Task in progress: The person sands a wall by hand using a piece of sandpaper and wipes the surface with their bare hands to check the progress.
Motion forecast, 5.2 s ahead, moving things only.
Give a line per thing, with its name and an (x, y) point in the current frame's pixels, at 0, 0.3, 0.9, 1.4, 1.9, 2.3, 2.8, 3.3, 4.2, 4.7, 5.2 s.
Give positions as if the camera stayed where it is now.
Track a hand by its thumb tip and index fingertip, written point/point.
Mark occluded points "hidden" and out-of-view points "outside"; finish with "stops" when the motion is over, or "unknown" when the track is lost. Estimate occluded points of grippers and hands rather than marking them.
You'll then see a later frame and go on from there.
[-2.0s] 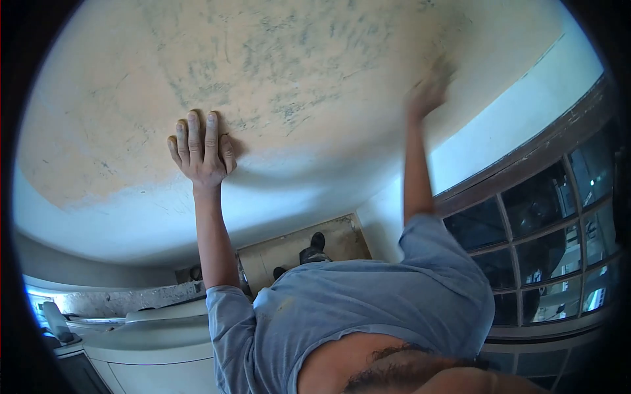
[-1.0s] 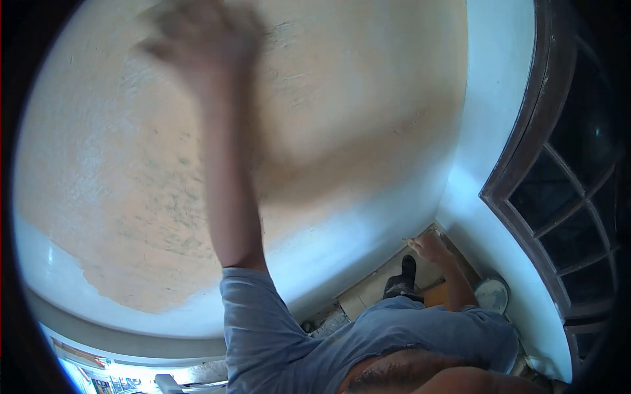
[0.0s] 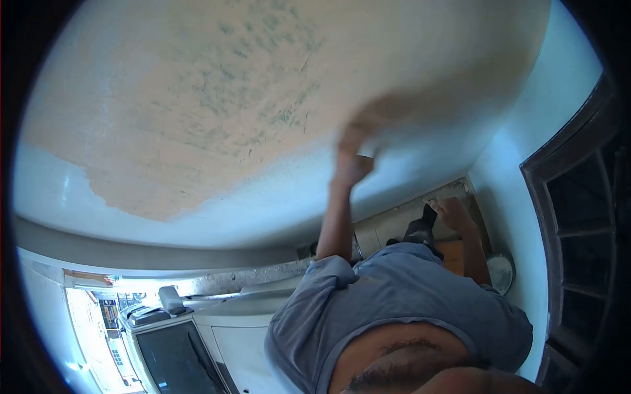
folded piece of sandpaper: (434, 205) (422, 214) (414, 215) (412, 218) (365, 211) (338, 209) (351, 206) (202, 177) (97, 155) (100, 182) (109, 198)
left hand: (373, 149)/(369, 135) (382, 173)/(368, 155) (367, 170)/(352, 147) (134, 169)/(128, 166) (356, 200)/(367, 180) (274, 209)/(314, 189) (342, 208)/(351, 204) (213, 185)/(201, 178) (110, 160)/(94, 156) (117, 187)/(104, 184) (120, 207)/(110, 202)
right hand: (434, 204)/(439, 206) (419, 216)/(429, 217) (409, 222)/(417, 221) (412, 223)/(423, 224) (366, 210)/(369, 215) (338, 193)/(334, 193) (348, 193)/(349, 192) (351, 63)/(359, 24) (346, 59)/(349, 20) stops

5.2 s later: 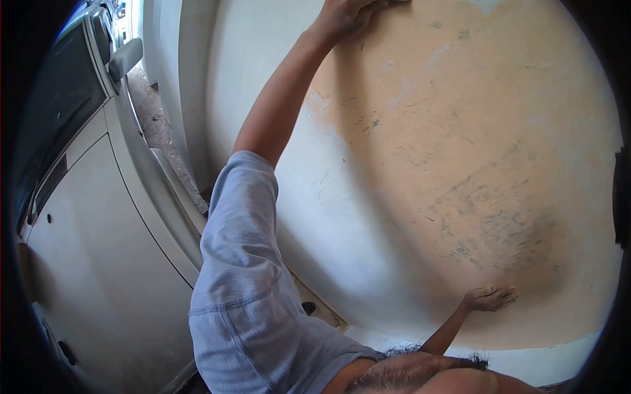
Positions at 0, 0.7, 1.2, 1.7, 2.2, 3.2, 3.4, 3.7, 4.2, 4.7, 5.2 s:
folded piece of sandpaper: (396, 2) (348, 112) (419, 103) (529, 51) (531, 75) (530, 125) (418, 188) (493, 91) hidden hidden hidden
left hand: (370, 13)/outside (347, 118)/(356, 106) (421, 104)/(436, 91) (523, 72)/(531, 63) (539, 98)/(550, 83) (514, 145)/(528, 127) (414, 193)/(426, 183) (458, 117)/(480, 103) (403, 53)/(413, 36) (349, 16)/(353, 12) (399, 11)/outside

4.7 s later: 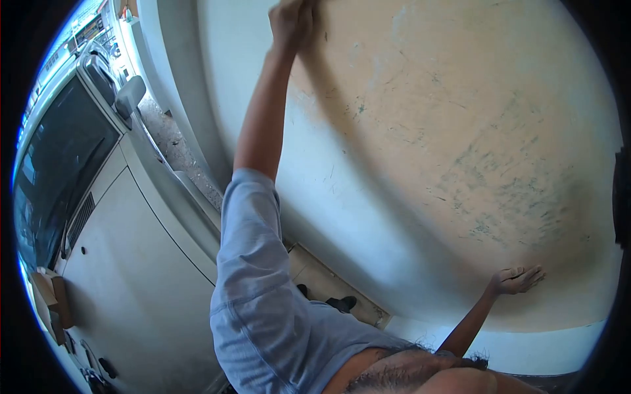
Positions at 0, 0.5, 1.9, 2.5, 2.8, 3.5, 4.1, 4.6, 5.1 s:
folded piece of sandpaper: hidden hidden (457, 127) (520, 90) (424, 204) (556, 141) (501, 214) (505, 261) (467, 286)
left hand: (305, 11)/(308, 6) outside (456, 133)/(462, 113) (508, 120)/(519, 100) (425, 200)/(429, 189) (529, 166)/(538, 146) (491, 216)/(504, 208) (502, 262)/(516, 258) (464, 291)/(468, 287)
right hand: (524, 268)/(542, 264) (525, 268)/(543, 264) (415, 316)/(415, 308) (420, 313)/(420, 303) (420, 313)/(421, 303) (424, 313)/(423, 302) (422, 312)/(424, 299) (434, 311)/(438, 300) (466, 295)/(466, 285)

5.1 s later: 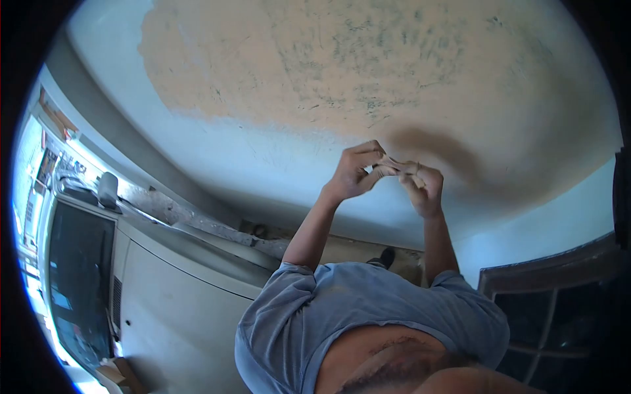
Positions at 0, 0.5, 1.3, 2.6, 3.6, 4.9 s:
folded piece of sandpaper: (393, 165) (435, 98) hidden (519, 147) (559, 186) hidden
left hand: (392, 173)/(393, 166) (297, 67)/(268, 41) unknown
right hand: (399, 176)/(396, 167) (425, 103)/(425, 86) (439, 20)/(432, 9) (518, 142)/(518, 126) (561, 184)/(565, 180) (572, 136)/(573, 126)

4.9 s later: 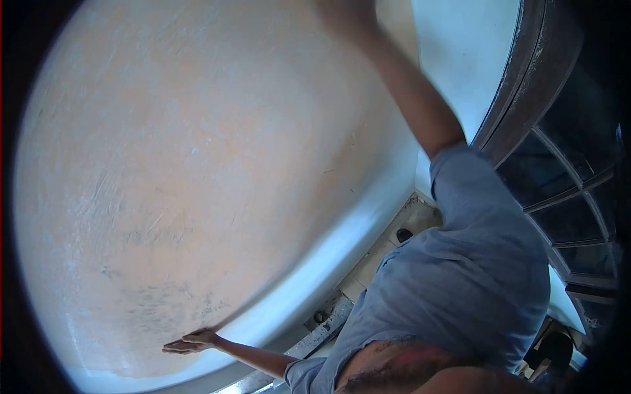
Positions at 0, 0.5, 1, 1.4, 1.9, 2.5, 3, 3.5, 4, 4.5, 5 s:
folded piece of sandpaper: hidden hidden (166, 115) hidden hidden hidden hidden hidden (148, 284) (113, 315) (120, 344)
right hand: (308, 26)/(294, 12) (246, 26)/(234, 5) (159, 122)/(139, 102) unknown

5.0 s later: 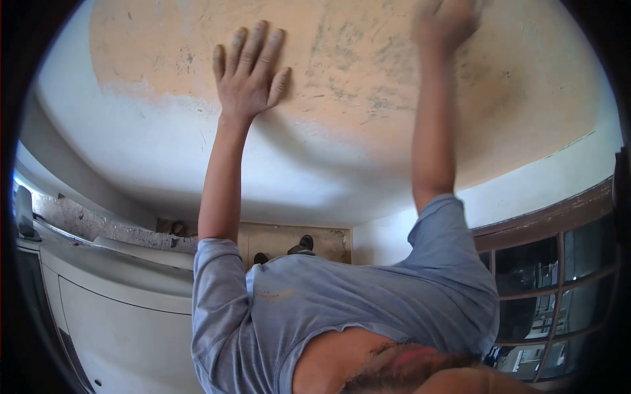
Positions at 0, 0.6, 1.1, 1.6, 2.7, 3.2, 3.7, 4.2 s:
folded piece of sandpaper: (449, 6) hidden hidden outside (475, 121) (466, 132) (490, 118) (481, 148)
left hand: (286, 64)/(274, 32) (242, 57)/(237, 30) (224, 57)/(216, 31) (226, 58)/(218, 31) (231, 62)/(215, 32) (230, 62)/(210, 31) (356, 64)/(344, 22) (381, 89)/(383, 52)
right hand: outside outside outside outside (464, 119)/(471, 104) (451, 132)/(460, 118) (477, 122)/(482, 110) (471, 151)/(473, 141)

